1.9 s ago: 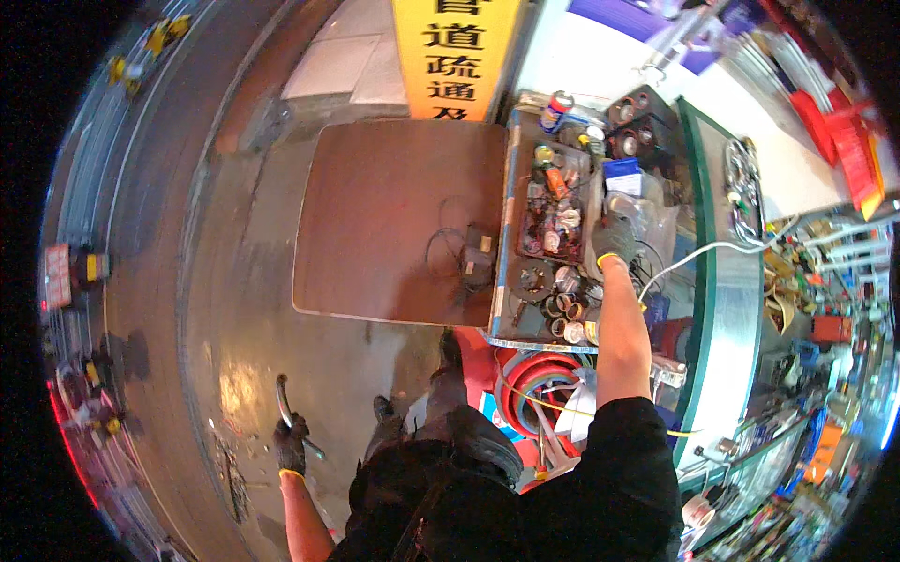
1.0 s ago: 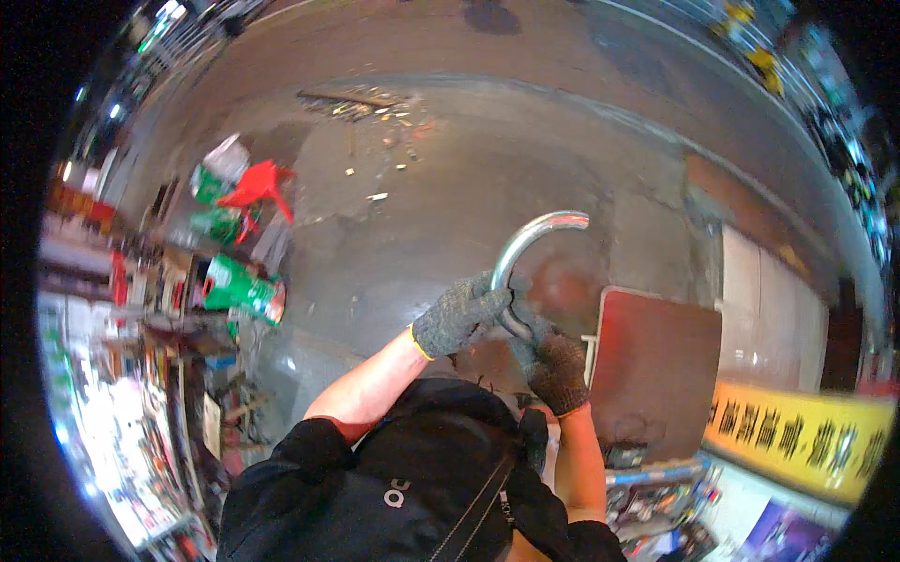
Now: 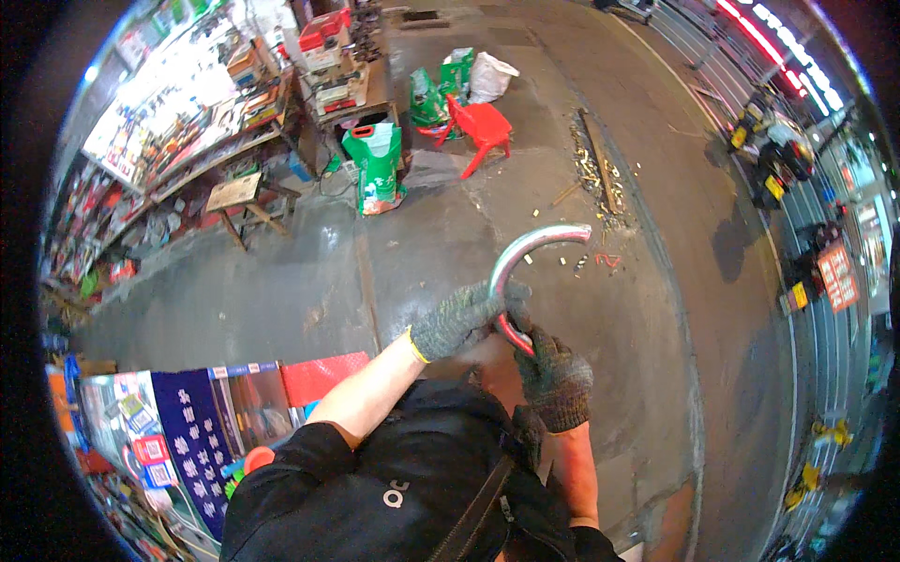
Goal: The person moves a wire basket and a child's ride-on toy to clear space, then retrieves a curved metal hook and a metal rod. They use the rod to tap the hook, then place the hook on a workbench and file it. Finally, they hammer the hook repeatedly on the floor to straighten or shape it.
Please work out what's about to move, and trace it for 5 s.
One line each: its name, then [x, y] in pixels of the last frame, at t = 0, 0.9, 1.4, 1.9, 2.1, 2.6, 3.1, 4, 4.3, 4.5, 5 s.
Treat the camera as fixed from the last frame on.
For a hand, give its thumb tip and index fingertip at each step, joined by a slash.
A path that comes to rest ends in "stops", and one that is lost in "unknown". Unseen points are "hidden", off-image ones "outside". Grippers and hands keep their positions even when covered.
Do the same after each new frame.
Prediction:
curved chrome hook-shaped pipe: [498, 275] [391, 143] [253, 154] [177, 176] [151, 202] [103, 255] [83, 285] [78, 305] stops
left hand: [503, 324]/[516, 293] [289, 324]/[294, 326] [260, 344]/[266, 344] [195, 273]/[201, 276] [163, 239]/[161, 245] [108, 287]/[105, 290] [84, 314]/[85, 319] [71, 324]/[72, 330] [64, 333]/[71, 335] stops
right hand: [525, 352]/[531, 327] [405, 160]/[388, 161] [263, 157]/[255, 170] [183, 176]/[180, 192] [153, 207]/[153, 218] [101, 255]/[103, 264] [83, 283]/[85, 294] [87, 310]/[82, 315] [88, 309]/[88, 315] [86, 308]/[88, 315] [78, 311]/[87, 318]

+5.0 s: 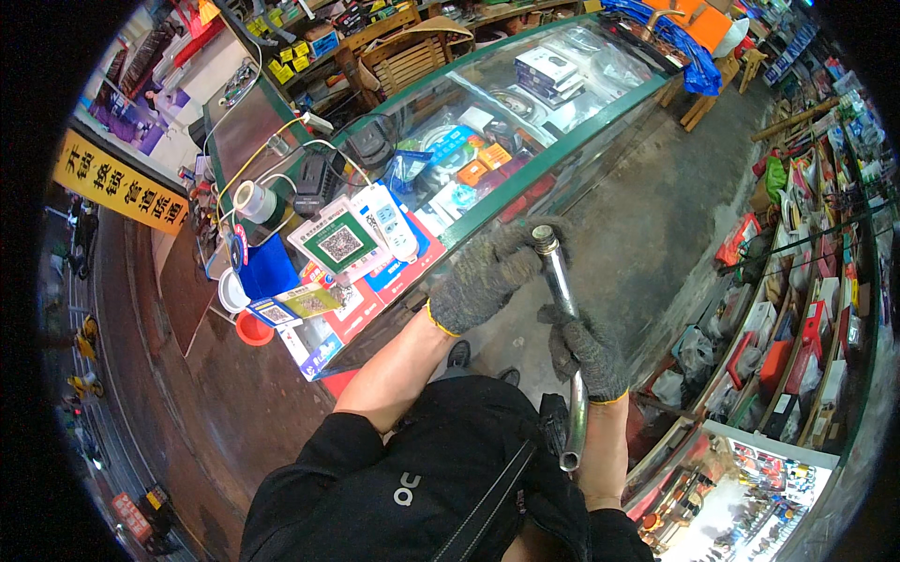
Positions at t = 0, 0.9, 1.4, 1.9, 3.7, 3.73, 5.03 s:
curved chrome hook-shaped pipe: [575, 344] [479, 327] [471, 394] [424, 425] [321, 522] stops
left hand: [549, 252]/[561, 241] [504, 270]/[496, 265] [473, 333]/[449, 335] [431, 405]/[416, 396] [331, 497]/[318, 494] stops
right hand: [569, 326]/[545, 319] [597, 318]/[560, 317] [560, 338]/[550, 348] [487, 347]/[474, 349] [317, 512]/[294, 503] [319, 513]/[296, 505] [318, 506]/[294, 495]

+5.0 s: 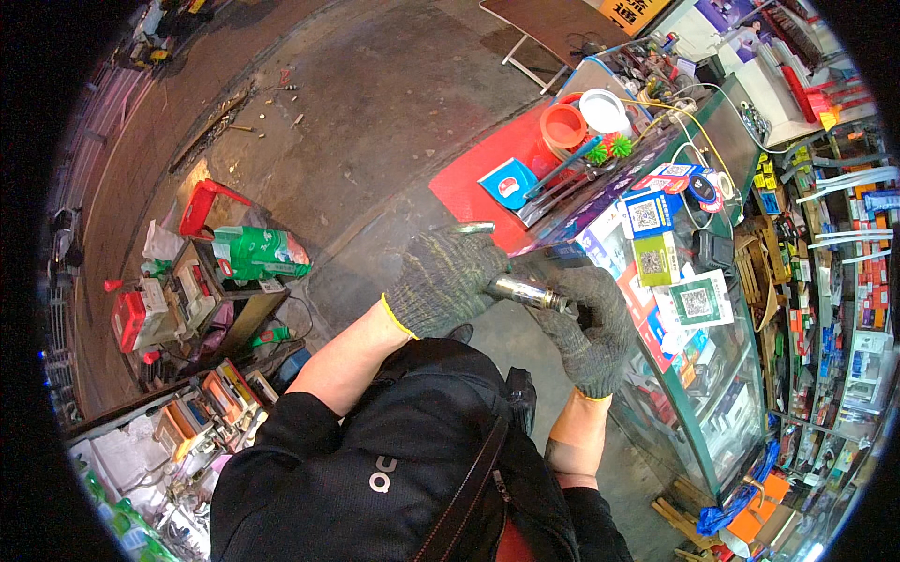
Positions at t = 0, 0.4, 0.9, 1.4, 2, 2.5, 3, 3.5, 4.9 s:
curved chrome hook-shaped pipe: [457, 273] [450, 256] [490, 281] [491, 287] [367, 195] [257, 189] [206, 161] [165, 148] [171, 124]
left hand: [496, 289]/[496, 273] [492, 273]/[485, 265] [515, 296]/[511, 275] [515, 308]/[510, 275] [397, 209]/[400, 201] [265, 174]/[273, 181] [212, 150]/[218, 156] [164, 143]/[171, 141] [174, 120]/[177, 121]
right hand: [538, 317]/[556, 284] [533, 311]/[555, 277] [514, 299]/[533, 257] [509, 289]/[519, 254] [440, 126]/[440, 122] [246, 87]/[245, 82] [196, 6]/[184, 12] [232, 82]/[234, 81] [217, 109]/[220, 110]

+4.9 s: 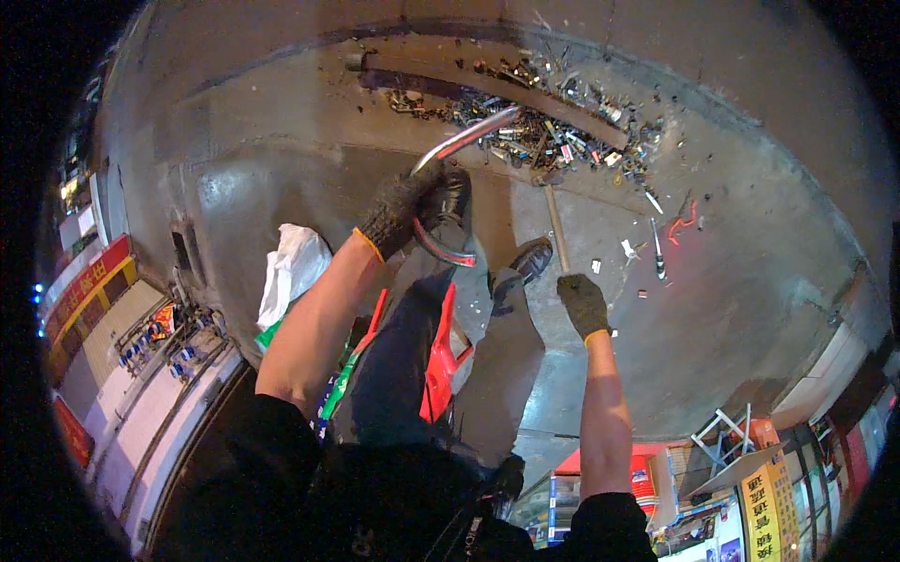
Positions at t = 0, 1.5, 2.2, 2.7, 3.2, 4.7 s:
curved chrome hook-shaped pipe: [419, 171] [520, 123] stops
wooden-handled hammer: [555, 222] [608, 175] [684, 181] [662, 178] [710, 233] [670, 227]
left hand: [436, 168]/[444, 181] [538, 126]/[529, 128] stops
right hand: [564, 286]/[564, 287] [583, 180]/[585, 181] [614, 177]/[612, 177] [593, 175]/[591, 176] [616, 176]/[604, 177] [590, 172]/[592, 175]

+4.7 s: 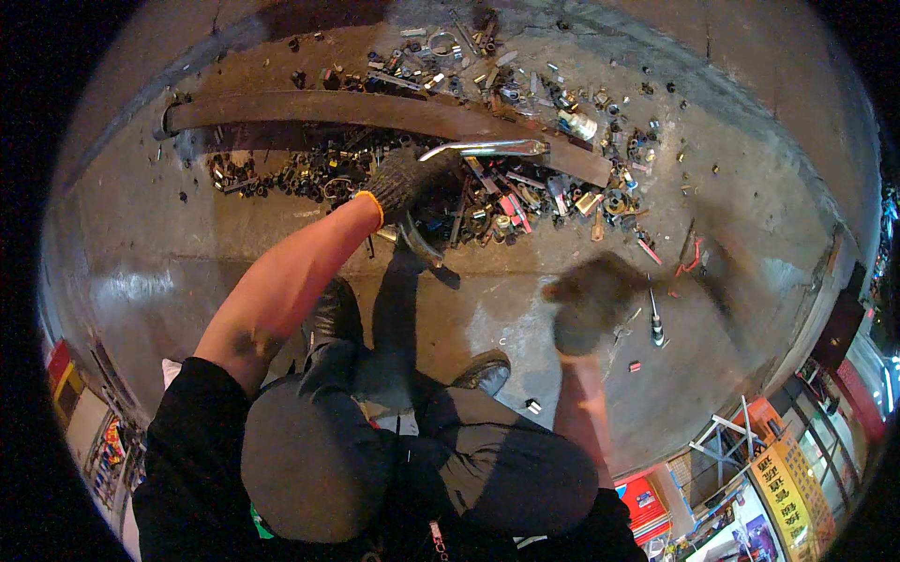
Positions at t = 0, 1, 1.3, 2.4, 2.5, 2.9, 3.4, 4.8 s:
wooden-handled hammer: [675, 285] [682, 291] [743, 322] [718, 329] [561, 199] [593, 205] [562, 201] [650, 222]
right hand: [569, 253]/[569, 252] [592, 265]/[594, 252] [654, 282]/[630, 274] [589, 255]/[588, 252] [562, 225]/[570, 220] [564, 235]/[566, 240] [561, 227]/[569, 223] [597, 269]/[582, 262]

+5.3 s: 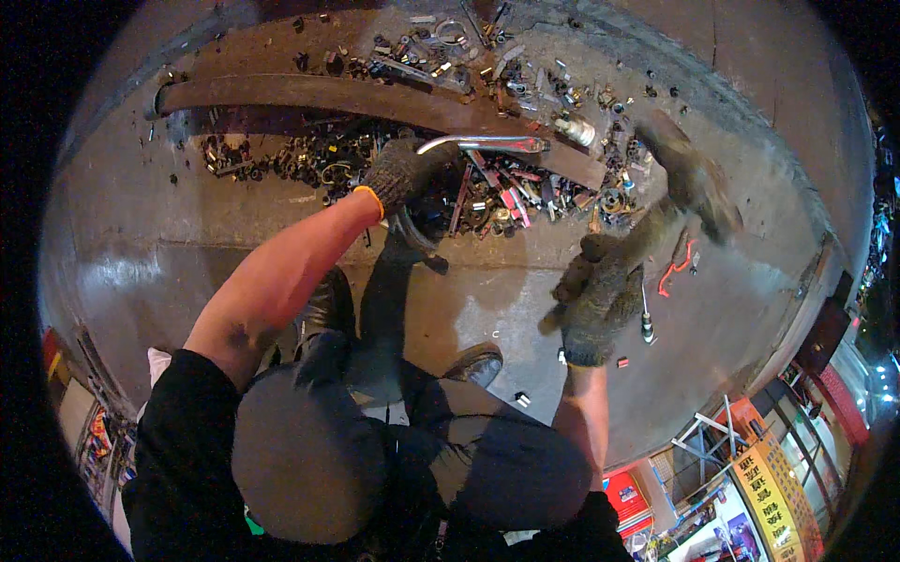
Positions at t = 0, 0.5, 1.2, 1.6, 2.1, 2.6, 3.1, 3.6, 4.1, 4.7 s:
curved chrome hook-shaped pipe: [420, 149] [415, 147] [414, 151] [412, 154] [414, 166] [416, 162] [422, 151] [523, 150] [597, 177] [428, 180]
wooden-handled hammer: [650, 232] [713, 323] [581, 208] [662, 236] [640, 244] [585, 213] [585, 249] [538, 294] [529, 286] [527, 287]
left hand: [452, 154]/[433, 161] [433, 157]/[441, 145] [436, 139]/[428, 166] [438, 157]/[428, 160] [434, 161]/[427, 184] [431, 160]/[431, 157] [451, 158]/[433, 154] [556, 151]/[519, 170] [612, 223]/[580, 198] [441, 182]/[441, 165]
right hand: [594, 262]/[574, 253] [588, 263]/[584, 253] [562, 234]/[546, 237] [604, 242]/[582, 223] [593, 250]/[573, 241] [561, 233]/[546, 235] [559, 274]/[547, 279] [537, 316]/[546, 303] [523, 306]/[534, 294] [521, 309]/[537, 295]

